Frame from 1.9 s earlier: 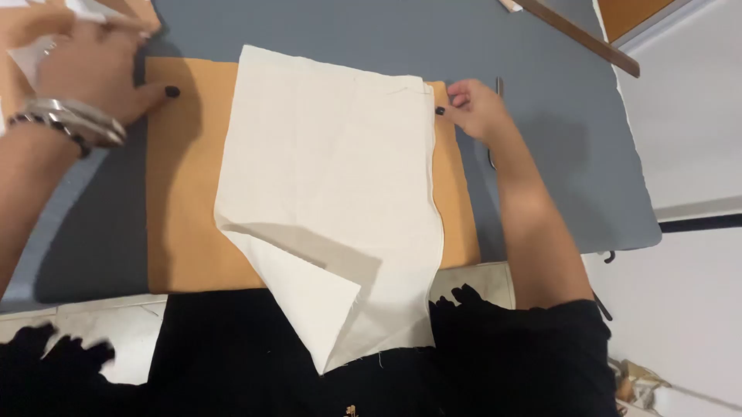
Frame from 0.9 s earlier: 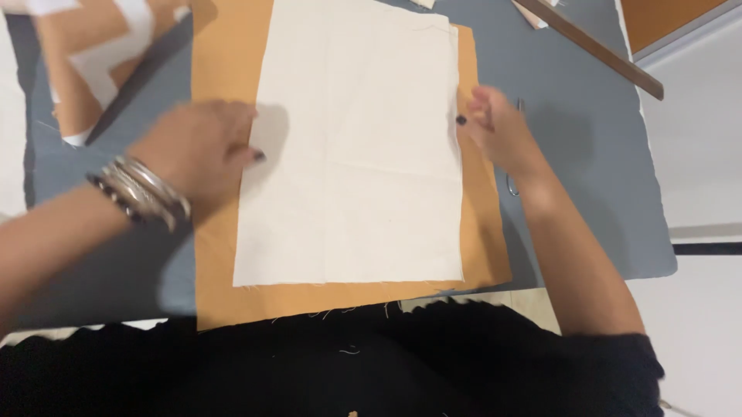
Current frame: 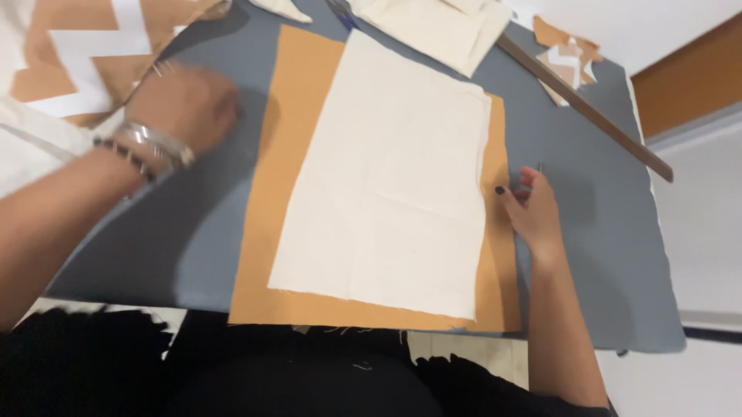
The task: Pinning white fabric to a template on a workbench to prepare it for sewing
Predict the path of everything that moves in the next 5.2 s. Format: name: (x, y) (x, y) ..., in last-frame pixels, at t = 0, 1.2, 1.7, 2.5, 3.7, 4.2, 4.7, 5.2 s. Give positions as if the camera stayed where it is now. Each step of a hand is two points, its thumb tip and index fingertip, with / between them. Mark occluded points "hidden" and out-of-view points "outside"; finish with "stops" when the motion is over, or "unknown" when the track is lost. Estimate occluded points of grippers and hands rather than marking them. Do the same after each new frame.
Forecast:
white rectangular fabric: (383, 185) (394, 189) (373, 202) (361, 188) (355, 189) (357, 189) (363, 187) (357, 210)
tan and white chevron fabric piece: (99, 46) (101, 65) stops
left hand: (230, 103)/(217, 107) (337, 157)/(321, 99) (292, 215)/(296, 147) (290, 137)/(290, 86) (282, 129)/(284, 84) (284, 128)/(284, 83) (286, 128)/(282, 79) (275, 187)/(241, 211)
right hand: (501, 189)/(522, 171) (500, 188)/(496, 205) (457, 190)/(457, 182) (442, 143)/(446, 132) (456, 158)/(448, 143) (450, 159)/(446, 143) (450, 157)/(448, 140) (443, 166)/(441, 145)

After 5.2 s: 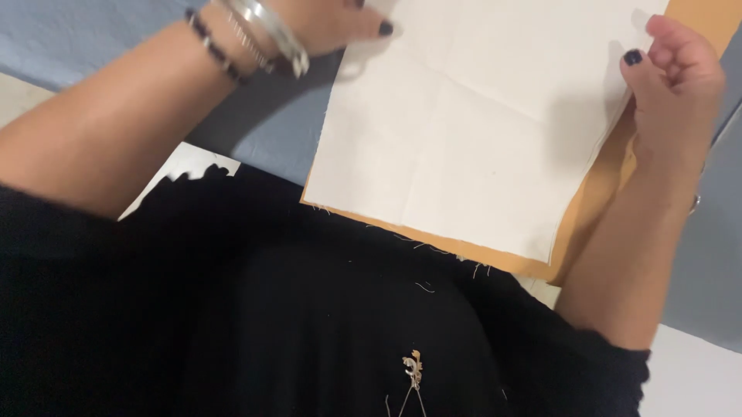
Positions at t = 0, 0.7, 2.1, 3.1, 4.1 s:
white rectangular fabric: (470, 98) (484, 91) (480, 77) (487, 69) (437, 96)
left hand: (387, 38)/(334, 62) (349, 100)/(373, 19) (350, 134)/(371, 70) (326, 220)/(332, 213) (320, 184)/(337, 182)
right hand: (629, 62)/(646, 26) (594, 185)/(632, 162) (604, 181)/(624, 164) (567, 226)/(611, 198) (536, 259)/(536, 253)

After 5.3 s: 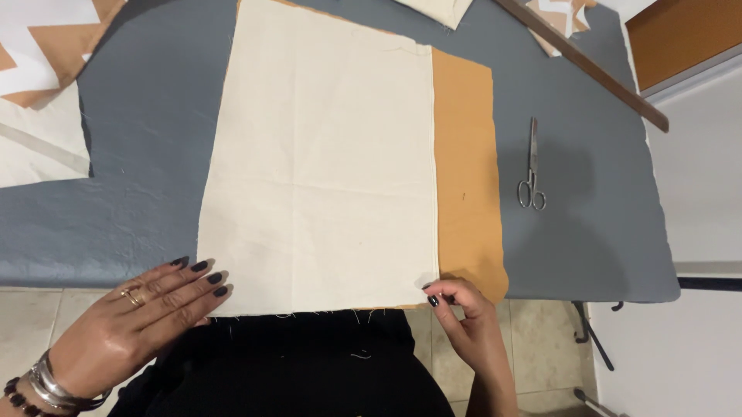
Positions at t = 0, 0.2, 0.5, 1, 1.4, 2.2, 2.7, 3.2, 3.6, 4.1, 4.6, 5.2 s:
white rectangular fabric: (325, 168) (320, 171) (315, 200) (316, 179) (316, 179) (316, 179) (316, 179) (316, 179) (316, 174) (309, 182) (329, 107) (312, 158)
left hand: (191, 329)/(219, 294) (187, 317)/(216, 302) (184, 311)/(215, 296) (208, 321)/(221, 292) (316, 287)/(330, 225) (335, 114)/(335, 73) (299, 35)/(289, 4) (285, 27)/(259, 2) (286, 27)/(273, 0) (284, 27)/outside (286, 21)/outside (284, 11)/outside
right hand: (436, 301)/(428, 295) (431, 303)/(428, 297) (430, 305)/(427, 303) (444, 309)/(435, 302) (394, 282)/(399, 235) (317, 119)/(320, 65) (387, 60)/(412, 33) (415, 54)/(432, 35) (422, 67)/(439, 33) outside outside outside

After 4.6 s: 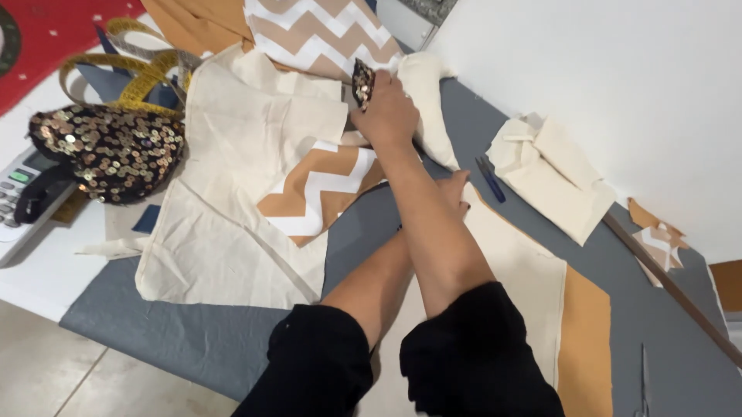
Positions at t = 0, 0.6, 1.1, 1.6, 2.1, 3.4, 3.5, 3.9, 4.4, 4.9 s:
white rectangular fabric: (499, 290) (467, 324) (460, 328) (457, 330) (455, 333) (455, 337) (457, 336) (456, 336) stops
small sequined heart pincushion: (365, 86) (619, 189) (569, 272) (549, 274) stops
left hand: (464, 204)/(466, 168) (465, 196)/(465, 175) (457, 191)/(448, 192) (458, 193)/(450, 190) (455, 196)/(442, 193) (458, 190)/(456, 191) (461, 189)/(456, 191) (464, 193)/(463, 189) stops
right hand: (354, 108)/(380, 78) (617, 208)/(651, 180) (595, 267)/(592, 253) (552, 252)/(551, 247) (615, 251)/(609, 245) (483, 210)/(482, 212) (479, 215)/(481, 214) (470, 209)/(469, 209) (465, 214)/(460, 211) (462, 208)/(459, 208)

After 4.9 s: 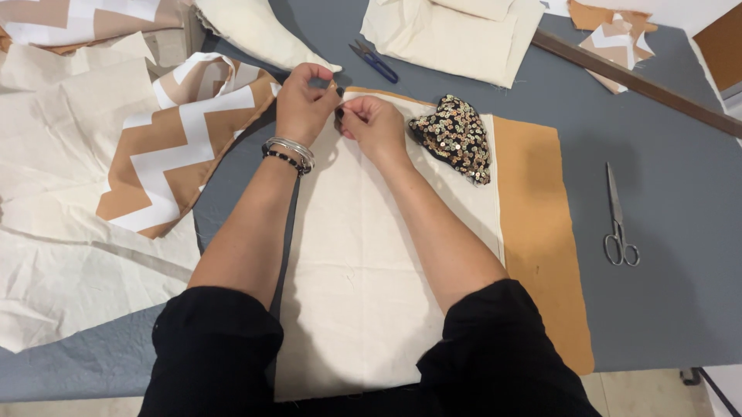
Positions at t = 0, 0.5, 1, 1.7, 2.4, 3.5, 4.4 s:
white rectangular fabric: (383, 246) (392, 244) (390, 241) (383, 247) (387, 239) (393, 239) (399, 237)
small metal sewing pin: hidden hidden hidden (340, 170) (487, 213) hidden hidden
left hand: (333, 90)/(328, 82) (330, 93)/(318, 77) (311, 174)/(291, 138) (316, 195)/(306, 190) (292, 186)/(308, 184) (305, 211)/(306, 189) (298, 198)/(292, 190)
right hand: (342, 109)/(340, 111) (464, 104)/(448, 98) (469, 123)/(469, 117) (355, 169)/(353, 161) (480, 218)/(469, 208) (503, 245)/(515, 258) (504, 247)/(515, 262)

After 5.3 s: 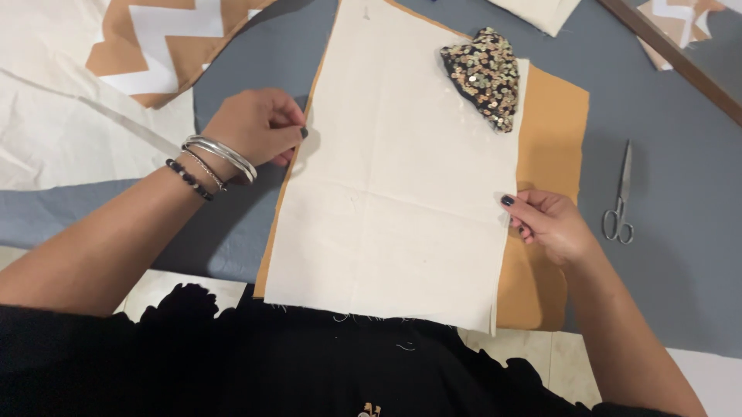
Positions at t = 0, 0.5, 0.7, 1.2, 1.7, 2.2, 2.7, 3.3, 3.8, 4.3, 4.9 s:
white rectangular fabric: (400, 171) (397, 174) (396, 175) (398, 175) (395, 176) (395, 174) (385, 180) (391, 177) (385, 175) (382, 178) (381, 182)
small metal sewing pin: hidden hidden hidden hidden hidden hidden (379, 59) (371, 73) (370, 65) (363, 70) (334, 80)
left hand: (293, 134)/(296, 128) (301, 150)/(293, 154) (298, 143)/(293, 148) (313, 150)/(298, 163) (298, 159)/(288, 167) (294, 160)/(286, 165) (323, 96)/(310, 79) (352, 75)/(327, 75) (308, 77)/(309, 62) (313, 87)/(311, 68) (304, 81)/(299, 63)
right hand: (504, 200)/(507, 209) (504, 200)/(514, 221) (505, 201)/(515, 221) (509, 203)/(516, 222) (509, 209)/(512, 219) (518, 212)/(521, 212) (397, 63)/(393, 57) (384, 72)/(381, 69) (385, 69)/(381, 66) (378, 72)/(377, 71) (346, 85)/(343, 84)

